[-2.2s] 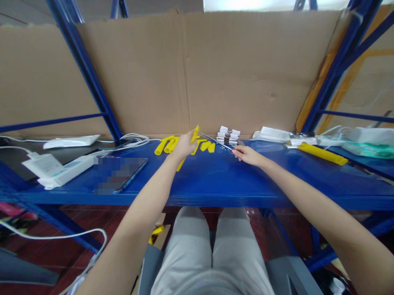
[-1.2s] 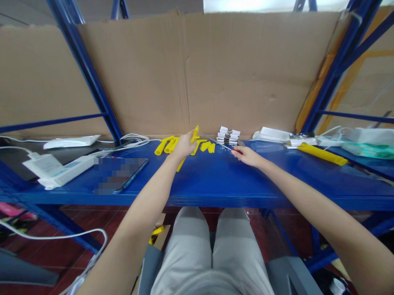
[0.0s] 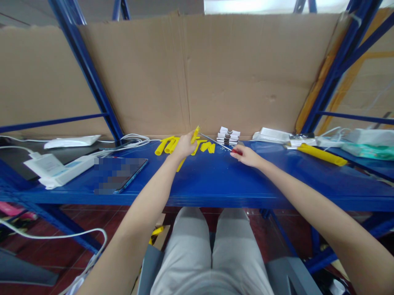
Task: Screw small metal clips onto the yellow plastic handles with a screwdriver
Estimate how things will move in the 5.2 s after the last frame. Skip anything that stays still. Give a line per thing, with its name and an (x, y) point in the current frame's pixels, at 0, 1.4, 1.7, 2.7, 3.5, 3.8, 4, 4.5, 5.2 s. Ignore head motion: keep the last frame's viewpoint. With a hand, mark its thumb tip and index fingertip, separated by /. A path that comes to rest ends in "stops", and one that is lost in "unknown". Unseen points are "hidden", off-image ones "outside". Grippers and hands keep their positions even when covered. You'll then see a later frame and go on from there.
red-handled screwdriver: (228, 148) (228, 149) (228, 149) (229, 149) (229, 149) (230, 152) (230, 155) stops
left hand: (195, 141)/(197, 132) (196, 142)/(198, 135) (196, 143)/(197, 137) (196, 143)/(197, 139) (196, 143)/(197, 139) (196, 148)/(197, 145) (194, 152)/(197, 150) (194, 153)/(197, 154) (194, 154)/(197, 154)
right hand: (230, 153)/(233, 155) (229, 154)/(234, 154) (229, 154)/(234, 152) (232, 153)/(233, 153) (231, 154)/(233, 153) (232, 157)/(233, 154) (233, 157)/(232, 157) (233, 160)/(234, 158) (234, 160)/(234, 158)

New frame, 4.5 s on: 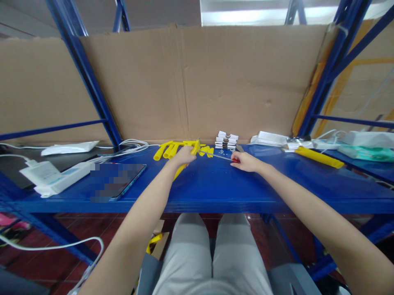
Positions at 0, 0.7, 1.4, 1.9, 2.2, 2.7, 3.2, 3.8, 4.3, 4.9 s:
yellow plastic scraper handle: (191, 153) (191, 154) (190, 153) (190, 153) (190, 153) (190, 153) (191, 153) (191, 146) stops
red-handled screwdriver: (230, 160) (230, 160) (229, 159) (229, 159) (229, 159) (229, 158) (230, 158) (228, 153) stops
left hand: (193, 158)/(195, 159) (192, 158)/(196, 159) (193, 158)/(195, 158) (193, 158)/(194, 158) (192, 158)/(194, 158) (193, 158)/(194, 158) (194, 157)/(197, 157) (194, 149)/(196, 145) (194, 147)/(195, 141) (192, 146)/(193, 139)
right hand: (232, 164)/(233, 162) (232, 165)/(233, 163) (231, 163)/(232, 161) (232, 163)/(232, 162) (232, 163)/(232, 161) (231, 163)/(232, 162) (231, 161)/(232, 161) (231, 158)/(230, 157) stops

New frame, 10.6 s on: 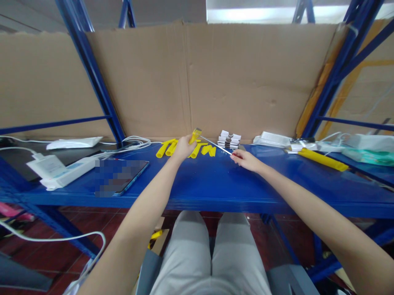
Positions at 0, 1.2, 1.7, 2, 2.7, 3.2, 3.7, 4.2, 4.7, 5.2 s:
left hand: (195, 141)/(196, 142) (194, 141)/(196, 142) (195, 142)/(196, 142) (194, 142)/(196, 142) (194, 143)/(195, 143) (194, 143)/(195, 143) (194, 143)/(195, 143) (194, 150)/(196, 150) (193, 152)/(194, 153) (193, 153)/(195, 154)

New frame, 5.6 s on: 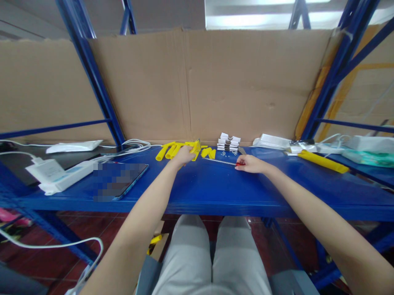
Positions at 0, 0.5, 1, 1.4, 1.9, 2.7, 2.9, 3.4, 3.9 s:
yellow plastic scraper handle: (192, 151) (196, 152) (198, 152) (198, 153) (200, 152) (197, 154) (194, 156) (188, 158) (195, 155)
left hand: (193, 156)/(195, 157) (197, 157)/(198, 159) (199, 157)/(200, 159) (199, 157)/(201, 159) (202, 156)/(203, 159) (202, 154)/(203, 156) (202, 154)/(202, 155) (198, 153)/(196, 152) (202, 156)/(200, 157)
right hand: (235, 167)/(237, 167) (234, 168)/(233, 166) (212, 155)/(211, 156) (206, 153)/(205, 154) (209, 152)/(209, 154) (209, 150)/(207, 150) (209, 150)/(206, 150) (210, 150)/(207, 152) (235, 151)/(232, 154)

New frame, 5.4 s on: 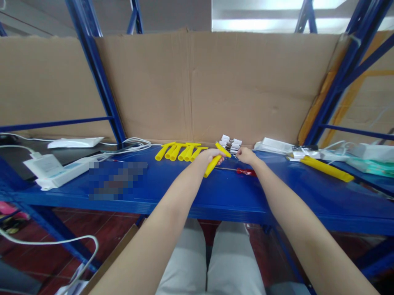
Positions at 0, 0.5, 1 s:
left hand: (225, 155)/(225, 155) (224, 155)/(226, 157) (214, 158)/(213, 153)

